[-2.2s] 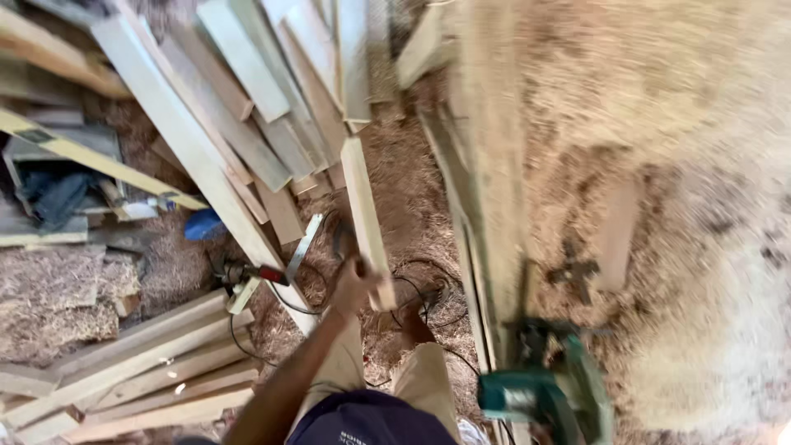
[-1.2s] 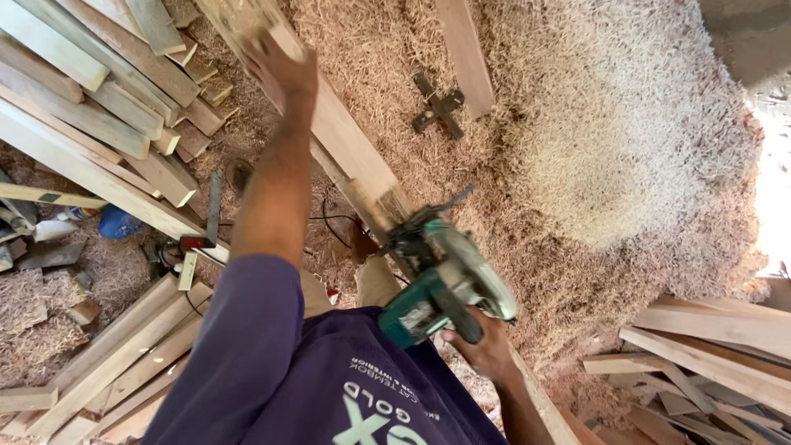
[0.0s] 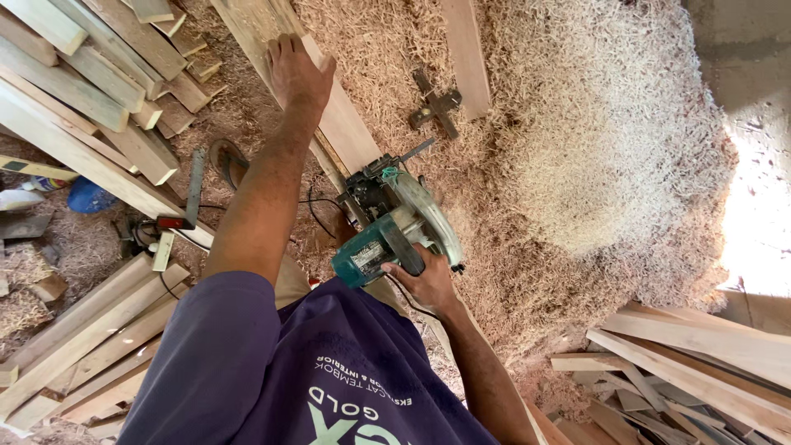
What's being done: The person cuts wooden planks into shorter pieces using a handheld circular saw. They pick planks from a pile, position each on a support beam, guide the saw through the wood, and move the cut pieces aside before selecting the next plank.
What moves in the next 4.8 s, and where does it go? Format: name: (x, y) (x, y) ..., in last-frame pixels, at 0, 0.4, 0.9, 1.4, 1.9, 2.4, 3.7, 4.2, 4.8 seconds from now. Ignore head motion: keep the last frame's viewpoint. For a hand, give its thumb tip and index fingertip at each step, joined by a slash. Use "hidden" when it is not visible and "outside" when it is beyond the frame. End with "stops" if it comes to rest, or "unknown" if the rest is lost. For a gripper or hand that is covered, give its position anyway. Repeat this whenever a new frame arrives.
teal handheld circular saw: (395, 226) (387, 212) (375, 193) (363, 170) (346, 151) (366, 157) (356, 178) (346, 177) (335, 174)
short pale tan wooden plank: (340, 117) (334, 114) (330, 108) (327, 101) (321, 83) (337, 88) (360, 182) (392, 238) (376, 248)
left hand: (332, 54)/(291, 31) (309, 40)/(302, 40) (309, 41)/(302, 42) (308, 42)/(298, 41) (307, 41)/(294, 43) (325, 55)/(321, 53) (338, 100)/(341, 105) (332, 244)/(328, 236) (368, 253)/(347, 255)
right hand: (383, 268)/(401, 266) (375, 253)/(393, 247) (364, 232)/(381, 220) (352, 206)/(368, 194) (336, 186)/(349, 171) (357, 193)/(366, 170) (345, 216)/(354, 198) (331, 221)/(338, 199) (311, 228)/(321, 204)

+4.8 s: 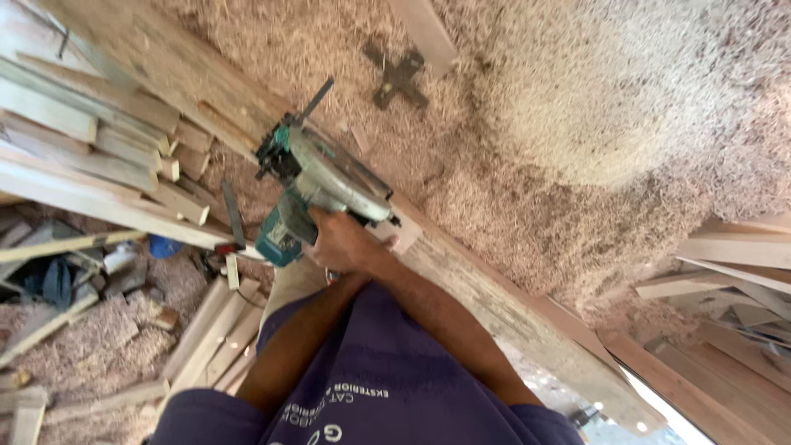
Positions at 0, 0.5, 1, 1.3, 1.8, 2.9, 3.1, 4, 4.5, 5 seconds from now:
teal handheld circular saw: (315, 188) (290, 173) (273, 163) (257, 151) (250, 144) (506, 300) (470, 270) hidden hidden (394, 150)
short pale tan wooden plank: (395, 232) (375, 228) (366, 220) (358, 215) (350, 200) (382, 92) (411, 12) stops
short whitish wooden plank: (43, 114) (43, 114) (43, 114) (43, 114) (43, 114) (43, 114) (43, 114) (43, 114) (42, 108) (29, 194)
left hand: (390, 239)/(374, 242) (388, 241)/(362, 250) (390, 245)/(343, 250) (387, 243)/(347, 247) (388, 238)/(366, 245) (387, 81)/(328, 79) (322, 104)/(272, 96) (177, 157)/(168, 172) (124, 98)/(117, 122) (102, 200)/(134, 167)
right hand: (307, 247)/(312, 220) (278, 234)/(283, 211) (256, 226)/(253, 195) (237, 213)/(232, 187) (226, 200)/(217, 170) (503, 320)/(506, 317) (467, 297)/(470, 292) unknown

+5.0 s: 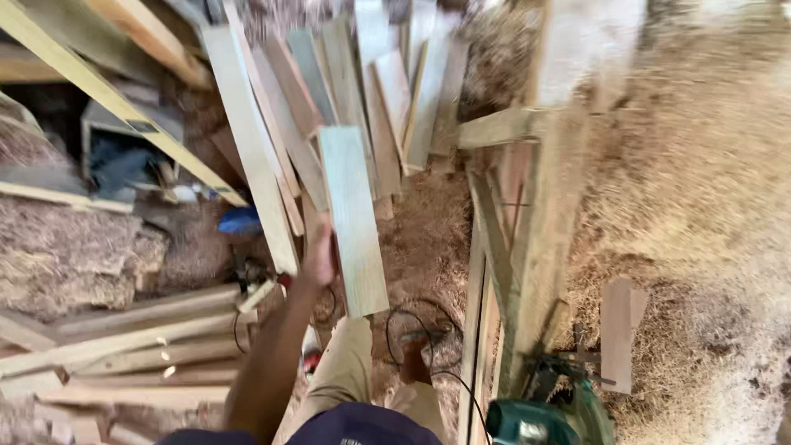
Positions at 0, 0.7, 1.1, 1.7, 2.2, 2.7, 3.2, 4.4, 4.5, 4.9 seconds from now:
teal handheld circular saw: (552, 408) outside outside outside outside (504, 429) (512, 408) (519, 364) (516, 359) (515, 352)
short whitish wooden plank: (353, 220) (510, 345) (513, 339) (519, 361) (520, 356) (523, 345) (528, 342) (528, 360) stops
left hand: (328, 224)/(362, 217) (513, 325)/(468, 290) (506, 273)/(487, 237) (519, 302)/(508, 259) (527, 294)/(517, 260) (512, 279)/(513, 268) (518, 279)/(518, 266) (521, 270)/(514, 264) (520, 268)/(510, 263) (404, 292)/(400, 279)
right hand: (529, 413)/(537, 416) outside outside outside outside outside (494, 444)/(498, 433) (493, 387)/(499, 371) (489, 381)/(493, 368) (482, 382)/(488, 361)

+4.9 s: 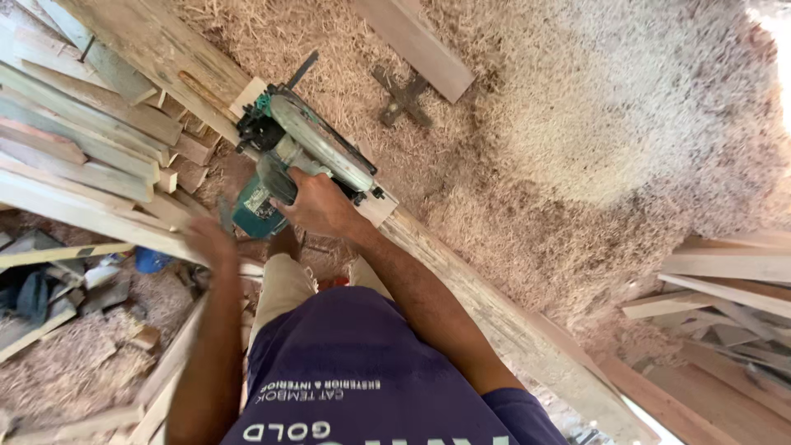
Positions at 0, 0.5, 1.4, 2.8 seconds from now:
teal handheld circular saw: (294, 155) (291, 162) (257, 134) (476, 254)
short whitish wooden plank: (316, 151) (311, 160) (346, 191) (331, 151)
left hand: (204, 198)/(202, 191) (363, 231)/(365, 232) (376, 231)/(376, 233) (340, 137)/(299, 149)
right hand: (274, 207)/(285, 184) (271, 213)/(280, 196) (240, 181)/(243, 159) (469, 281)/(475, 275)

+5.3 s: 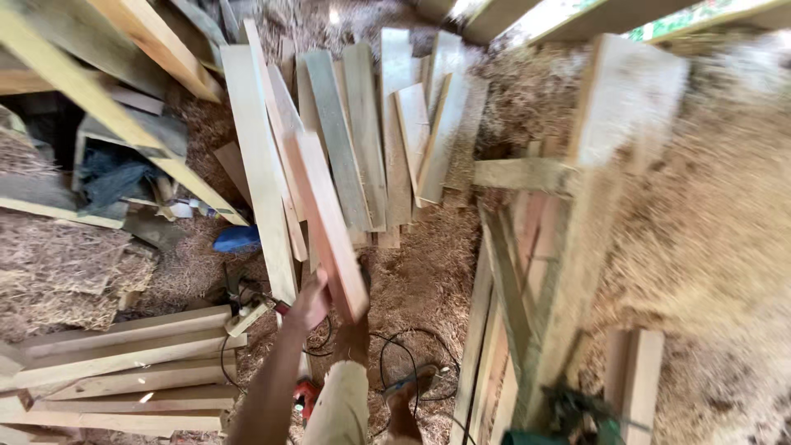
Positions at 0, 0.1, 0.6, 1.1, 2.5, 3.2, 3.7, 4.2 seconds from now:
teal handheld circular saw: hidden (564, 434) outside outside outside (518, 444) (522, 422) (532, 407)
short reddish wooden plank: (329, 225) (352, 264) (504, 389) (534, 400) (531, 389) (543, 375) (550, 365) (552, 389)
left hand: (332, 263)/(334, 239) (331, 253)/(349, 234) (509, 338)/(448, 295) (539, 341)/(502, 303) (538, 328)/(538, 287) (519, 317)/(538, 290) (520, 313)/(537, 293) (536, 314)/(535, 303)

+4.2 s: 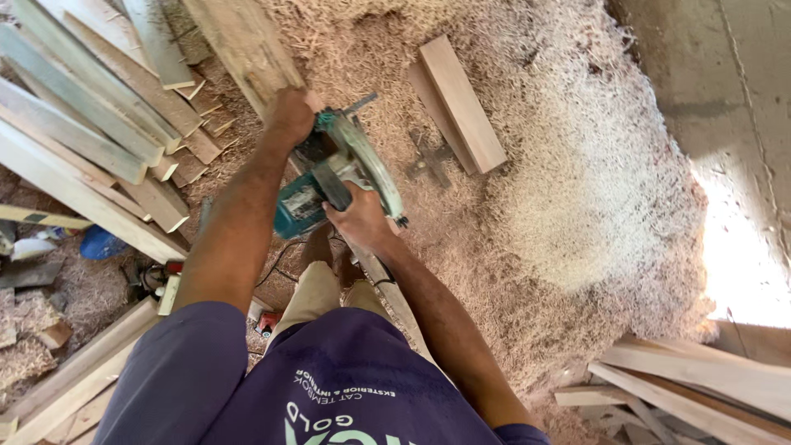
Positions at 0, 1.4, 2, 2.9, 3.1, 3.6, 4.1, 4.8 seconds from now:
teal handheld circular saw: (336, 176) (337, 200) (333, 200) (301, 164) (296, 147) (322, 181) (477, 333) (424, 279)
short reddish wooden plank: (334, 146) (341, 205) (376, 260) (354, 249) (347, 240) (362, 239) (355, 195) (477, 96)
left hand: (308, 99)/(311, 92) (301, 144)/(302, 137) (369, 254)/(375, 248) (361, 259)/(361, 260) (366, 256)/(366, 259) (338, 247)/(333, 251) (381, 182)/(318, 178) (260, 248)/(222, 243)
right hand: (326, 205)/(332, 189) (324, 235)/(331, 216) (319, 239)/(328, 216) (274, 203)/(277, 180) (265, 181)/(265, 154) (308, 241)/(322, 201) (464, 354)/(467, 352) (422, 305)/(427, 298)

